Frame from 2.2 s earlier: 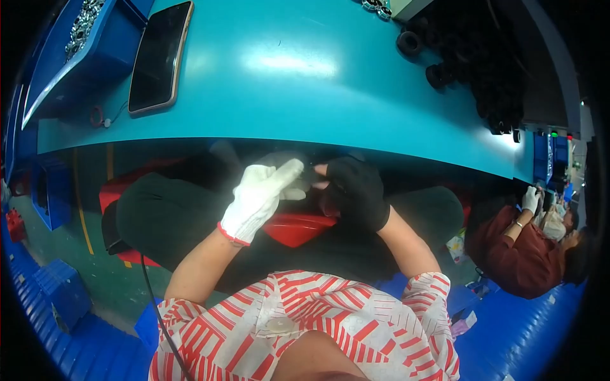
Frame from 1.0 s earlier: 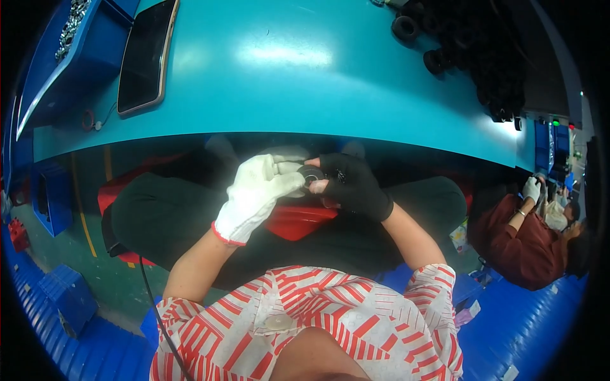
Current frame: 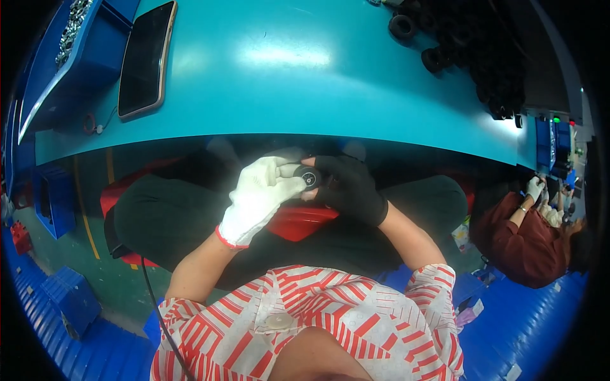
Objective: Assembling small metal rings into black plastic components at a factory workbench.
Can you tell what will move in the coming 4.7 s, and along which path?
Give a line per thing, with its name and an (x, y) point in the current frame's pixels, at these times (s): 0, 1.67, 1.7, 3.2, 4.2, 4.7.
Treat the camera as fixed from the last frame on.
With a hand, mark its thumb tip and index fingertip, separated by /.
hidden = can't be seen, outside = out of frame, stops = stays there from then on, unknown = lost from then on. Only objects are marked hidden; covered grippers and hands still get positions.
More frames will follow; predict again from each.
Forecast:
black plastic ring: (401, 27) (365, 69) (355, 86) (303, 168) (294, 183) (283, 165)
left hand: (305, 182)/(302, 164) (313, 188)/(314, 154) (308, 182)/(309, 149) (285, 165)/(293, 144) (296, 176)/(303, 152) (270, 162)/(296, 144)
right hand: (310, 195)/(309, 162) (359, 92)/(372, 49) (352, 111)/(364, 62) (330, 179)/(316, 169) (319, 186)/(317, 166) (379, 9)/(383, 1)

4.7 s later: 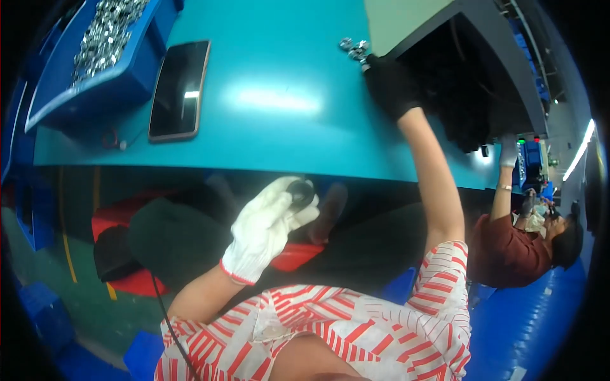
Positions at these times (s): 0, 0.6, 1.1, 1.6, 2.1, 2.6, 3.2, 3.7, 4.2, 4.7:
black plastic ring: (300, 193) (306, 199) (312, 206) (300, 209) (302, 209) (300, 203) stops
small metal ring: (365, 65) (332, 175) (319, 209) (308, 211) hidden hidden (307, 201) stops
left hand: (286, 193)/(304, 180) (296, 204)/(305, 190) (309, 213)/(312, 193) (311, 215)/(297, 189) (310, 215)/(306, 197) (307, 204)/(301, 195) (295, 198)/(295, 199) (302, 205)/(301, 196) (304, 209)/(305, 193) (299, 200)/(302, 198)
right hand: (368, 68)/(371, 61) (338, 186)/(340, 162) (323, 218)/(323, 202) (312, 218)/(314, 194) (309, 214)/(311, 198) (310, 211)/(312, 193) (307, 213)/(306, 195) (301, 217)/(305, 198) (314, 218)/(307, 198) (309, 213)/(309, 195)

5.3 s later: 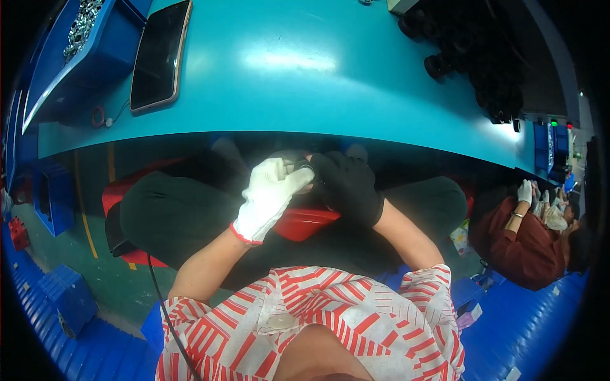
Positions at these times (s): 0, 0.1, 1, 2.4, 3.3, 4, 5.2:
black plastic ring: (411, 26) (411, 26) (411, 26) (411, 26) (411, 26) (391, 37) (318, 165)
left hand: (309, 170)/(310, 168) (307, 170)/(308, 163) (306, 168)/(308, 155) (303, 167)/(301, 151) (279, 152)/(271, 163) (302, 163)/(304, 155) (307, 176)/(303, 158)
right hand: (313, 181)/(311, 157) (312, 181)/(311, 157) (313, 186)/(310, 160) (332, 158)/(315, 175) (323, 168)/(322, 160) (394, 52)/(393, 39) (323, 182)/(331, 149)

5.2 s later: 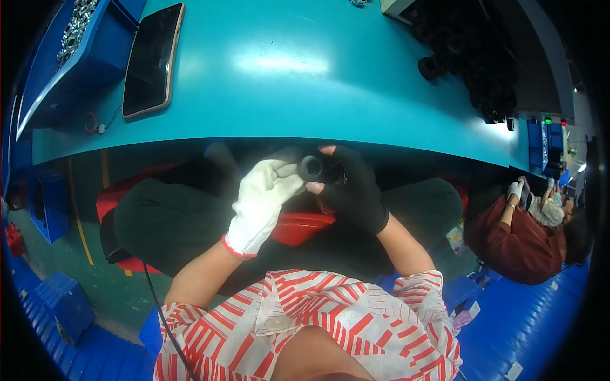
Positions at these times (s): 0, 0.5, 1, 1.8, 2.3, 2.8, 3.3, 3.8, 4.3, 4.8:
black plastic ring: (311, 169) (312, 171) (310, 171) (290, 158) (305, 171) (299, 176) (302, 179) stops
small metal ring: (359, 2) (359, 2) (359, 2) (346, 34) (311, 171) stops
left hand: (300, 179)/(296, 162) (299, 182)/(298, 160) (303, 179)/(304, 156) (285, 164)/(287, 150) (305, 181)/(305, 155) (310, 186)/(299, 155) (308, 181)/(301, 167) (304, 175)/(305, 174) stops
right hand: (316, 186)/(323, 152) (317, 192)/(325, 152) (319, 193)/(323, 157) (353, 41)/(357, 26) (322, 186)/(320, 167) (314, 179)/(315, 156) (310, 182)/(316, 168) (315, 187)/(312, 166) (308, 191)/(309, 168) (309, 193)/(309, 172)

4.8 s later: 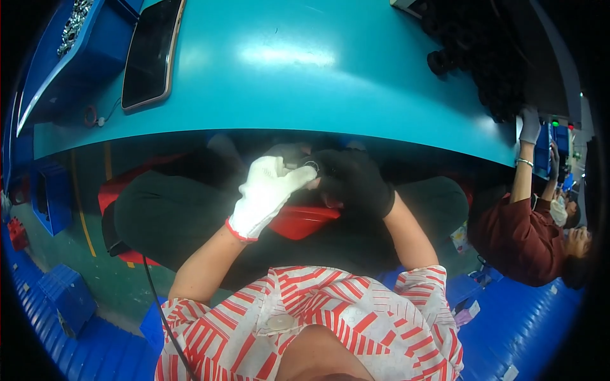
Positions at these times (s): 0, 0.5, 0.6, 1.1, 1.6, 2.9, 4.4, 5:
black plastic ring: (309, 170) (300, 159) (304, 168) (305, 169) (312, 167) (307, 174) (313, 164) hidden
small metal ring: (311, 168) (298, 158) (303, 167) (306, 167) (313, 168) (308, 173) hidden hidden
left hand: (311, 172)/(311, 164) (300, 159)/(307, 156) (304, 167)/(306, 157) (306, 171)/(306, 166) (312, 175)/(311, 162) (303, 177)/(296, 163) (307, 172)/(297, 152) (287, 162)/(280, 142)
right hand: (312, 187)/(313, 166) (313, 179)/(314, 164) (309, 183)/(310, 163) (309, 182)/(314, 160) (317, 183)/(321, 159) (315, 183)/(310, 158) (319, 165)/(316, 171) (319, 157)/(324, 166)

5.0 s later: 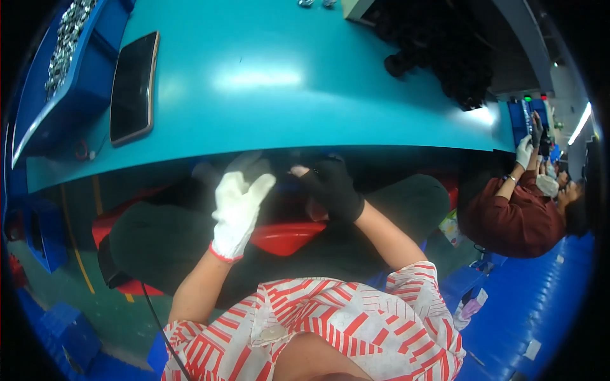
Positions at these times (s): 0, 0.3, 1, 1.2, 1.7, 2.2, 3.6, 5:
black plastic ring: hidden hidden (365, 62) (308, 172) (295, 192) (298, 178) (301, 183) (298, 178)
small metal ring: (306, 2) (306, 2) (306, 2) (306, 2) (306, 2) (306, 2) (306, 2) (354, 45)
left hand: (267, 182)/(258, 164) (271, 181)/(269, 174) (280, 187)/(275, 167) (298, 198)/(277, 156) (310, 207)/(290, 176) (286, 189)/(283, 171) (294, 185)/(294, 169) (285, 180)/(290, 167)
right hand: (296, 173)/(302, 181) (310, 189)/(308, 176) (365, 79)/(363, 66) (326, 168)/(313, 164) (306, 174)/(290, 187) (301, 195)/(307, 161) (338, 18)/(330, 7) (358, 60)/(359, 44)

